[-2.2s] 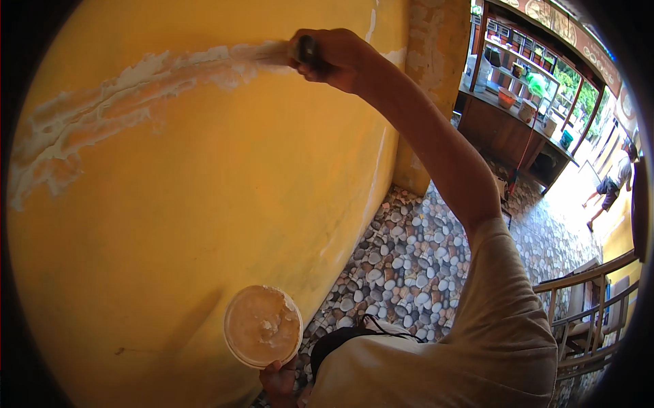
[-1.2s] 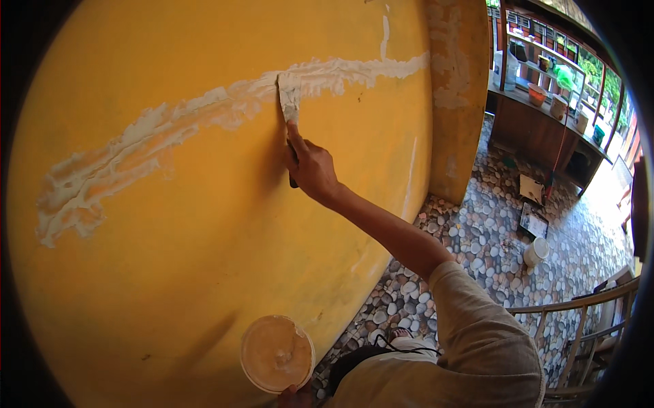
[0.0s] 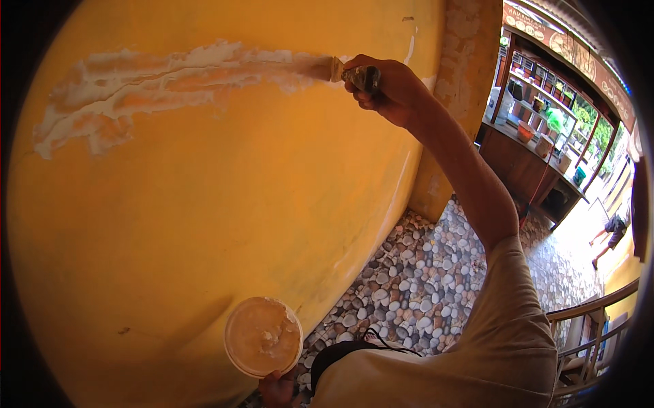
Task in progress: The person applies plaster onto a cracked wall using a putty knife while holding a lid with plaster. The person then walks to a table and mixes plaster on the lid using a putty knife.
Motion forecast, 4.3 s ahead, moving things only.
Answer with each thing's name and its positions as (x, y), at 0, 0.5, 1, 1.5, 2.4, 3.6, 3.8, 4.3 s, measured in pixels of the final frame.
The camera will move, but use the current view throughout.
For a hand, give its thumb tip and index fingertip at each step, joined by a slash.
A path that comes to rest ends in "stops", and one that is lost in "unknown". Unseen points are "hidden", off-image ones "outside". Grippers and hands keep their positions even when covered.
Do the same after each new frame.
putty knife with black handle: (348, 73) (309, 137) (308, 117) (370, 99) (289, 60) (348, 121) (349, 89) (283, 58)
round lid with plaster: (264, 337) (257, 341) (256, 345) (263, 338) (260, 343) (256, 343) (259, 340) (253, 346)
left hand: (271, 374)/(264, 352) (266, 375)/(259, 361) (286, 373)/(280, 376) (280, 370)/(272, 361) (267, 378)/(261, 357) (280, 376)/(268, 364) (266, 375)/(258, 353) (259, 381)/(254, 360)
right hand: (351, 61)/(342, 70) (306, 151)/(306, 130) (302, 149)/(312, 117) (379, 92)/(364, 96) (290, 35)/(283, 57) (343, 131)/(336, 123) (355, 74)/(343, 83) (284, 42)/(270, 55)

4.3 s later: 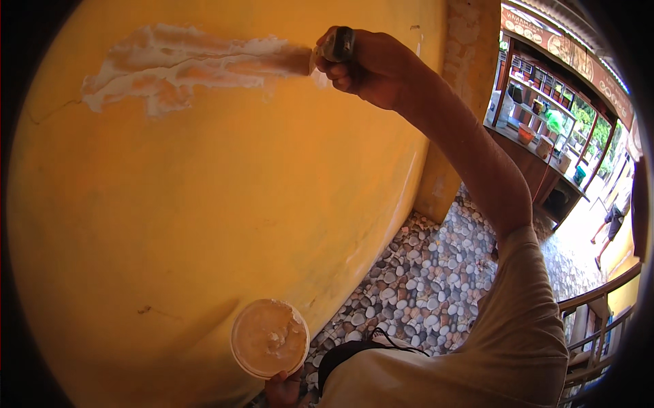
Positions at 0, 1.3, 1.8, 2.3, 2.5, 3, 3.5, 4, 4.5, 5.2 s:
putty knife with black handle: (327, 52) (267, 158) (340, 72) (282, 45) (238, 31) (273, 230) (307, 330) (307, 336) (303, 350) (320, 323)
round lid with plaster: (270, 339) (275, 348) (270, 340) (257, 344) (256, 342) (261, 339) (259, 348) stops
left hand: (276, 374)/(270, 353) (293, 377)/(280, 356) (282, 376)/(274, 352) (265, 380)/(260, 355) (263, 378)/(259, 353) (261, 380)/(260, 358) (283, 380)/(272, 359) (288, 370)/(274, 356) (263, 373)/(267, 351) (257, 373)/(266, 349)
right hand: (328, 39)/(317, 48) (276, 186)/(273, 146) (343, 56)/(330, 69) (289, 29)/(276, 40) (233, 20)/(224, 28) (182, 158)/(175, 166) (331, 330)/(311, 326) (343, 338)/(316, 332) (341, 350)/(316, 345) (328, 323)/(320, 325)

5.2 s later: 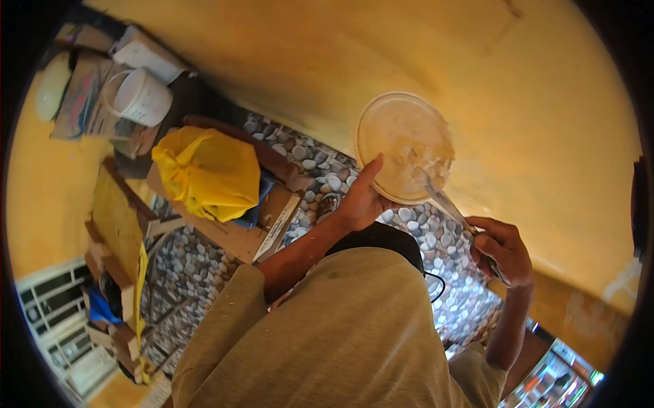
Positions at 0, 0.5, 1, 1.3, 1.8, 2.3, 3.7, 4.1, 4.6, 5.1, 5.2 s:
putty knife with black handle: (465, 223) (466, 222) (612, 264) hidden hidden hidden hidden (634, 192) hidden hidden hidden
round lid with plaster: (405, 148) (396, 141) (413, 146) (412, 138) (399, 130) (405, 137) (395, 133) (390, 133) (404, 139) (395, 134) (395, 134)
left hand: (370, 153)/(397, 152) (355, 147)/(391, 142) (372, 123)/(401, 132) (369, 106)/(399, 122) (356, 101)/(386, 115) (364, 106)/(395, 124) (350, 109)/(383, 118) (348, 112)/(377, 126) (363, 112)/(393, 125) (352, 108)/(387, 124) unknown
right hand: (471, 237)/(458, 220) (480, 235)/(460, 214) (606, 273)/(611, 251) unknown

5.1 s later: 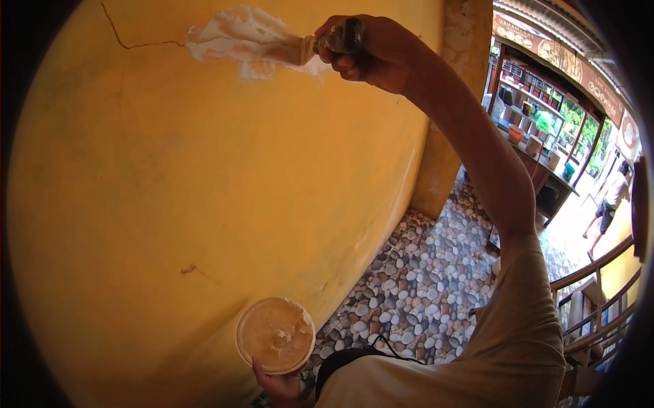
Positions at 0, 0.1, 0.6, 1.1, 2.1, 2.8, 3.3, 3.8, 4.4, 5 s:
putty knife with black handle: (324, 43) (318, 39) (334, 65) (310, 97) (352, 59) (387, 22) hidden outside outside outside
round lid with plaster: (275, 336) (274, 336) (273, 337) (271, 343) (276, 337) (284, 338) (368, 337) (363, 295) (354, 294) (360, 290)
right hand: (335, 25)/(315, 36) (328, 20)/(306, 33) (337, 69)/(328, 64) (306, 126)/(312, 96) (347, 44)/(344, 58) (399, 44)/(389, 21) unknown

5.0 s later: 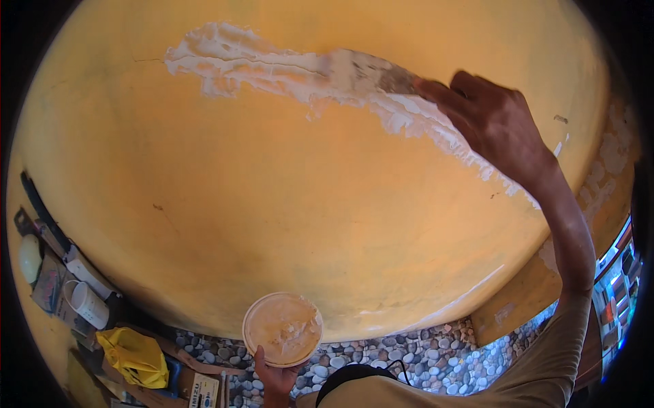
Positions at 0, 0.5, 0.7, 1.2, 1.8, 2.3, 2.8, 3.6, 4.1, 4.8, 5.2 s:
putty knife with black handle: (409, 83) (347, 49) (389, 34) (330, 64) (395, 98) (390, 115) (340, 78) (368, 97) (324, 79) (304, 46) (332, 30)
round lid with plaster: (282, 329) (282, 330) (282, 327) (284, 326) (284, 325) (284, 328) (284, 327) (283, 327) (278, 330) (271, 321) (269, 315)
left hand: (255, 349)/(276, 330) (257, 349)/(276, 329) (257, 346)/(277, 327) (258, 346)/(277, 326) (256, 343)/(278, 326) (258, 346)/(278, 328) (256, 346)/(278, 328) (257, 345)/(277, 328) (254, 350)/(273, 330) (247, 340)/(266, 322) (244, 333)/(264, 316)
right hand: (447, 109)/(422, 83) (380, 50)/(360, 30) (419, 44)/(399, 22) (377, 91)/(355, 66) (435, 132)/(413, 104) (426, 147)/(410, 119) (382, 110)/(368, 88) (409, 132)/(389, 100) (363, 108)/(339, 81) (341, 55)/(316, 39) (364, 55)/(340, 38)

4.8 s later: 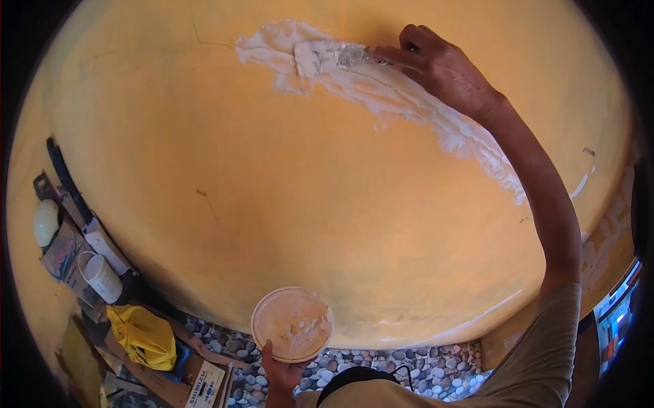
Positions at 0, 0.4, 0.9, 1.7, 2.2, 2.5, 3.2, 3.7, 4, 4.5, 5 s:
putty knife with black handle: (366, 55) (400, 44) (347, 83) (361, 59) (381, 75) (325, 50) (359, 37) (402, 90) (426, 103) (456, 135) (423, 368)
round lid with plaster: (292, 324) (291, 318) (292, 319) (293, 323) (290, 322) (294, 320) (294, 322) (298, 322) (293, 320) (290, 315) (295, 309)
left hand: (266, 341)/(287, 325) (263, 333)/(286, 318) (266, 333)/(288, 319) (265, 339)/(288, 322) (264, 337)/(286, 321) (265, 334)/(288, 319) (267, 339)/(288, 322) (269, 337)/(291, 321) (265, 334)/(288, 318) (258, 323)/(285, 314) (257, 306)/(285, 305)
right hand: (403, 70)/(379, 50) (430, 76)/(408, 54) (385, 115)/(384, 107) (401, 86)/(373, 58) (417, 106)/(394, 76) (368, 77)/(363, 68) (399, 55)/(374, 37) (440, 125)/(422, 99) (459, 144)/(445, 114) (479, 180)/(473, 148) (420, 375)/(421, 369)

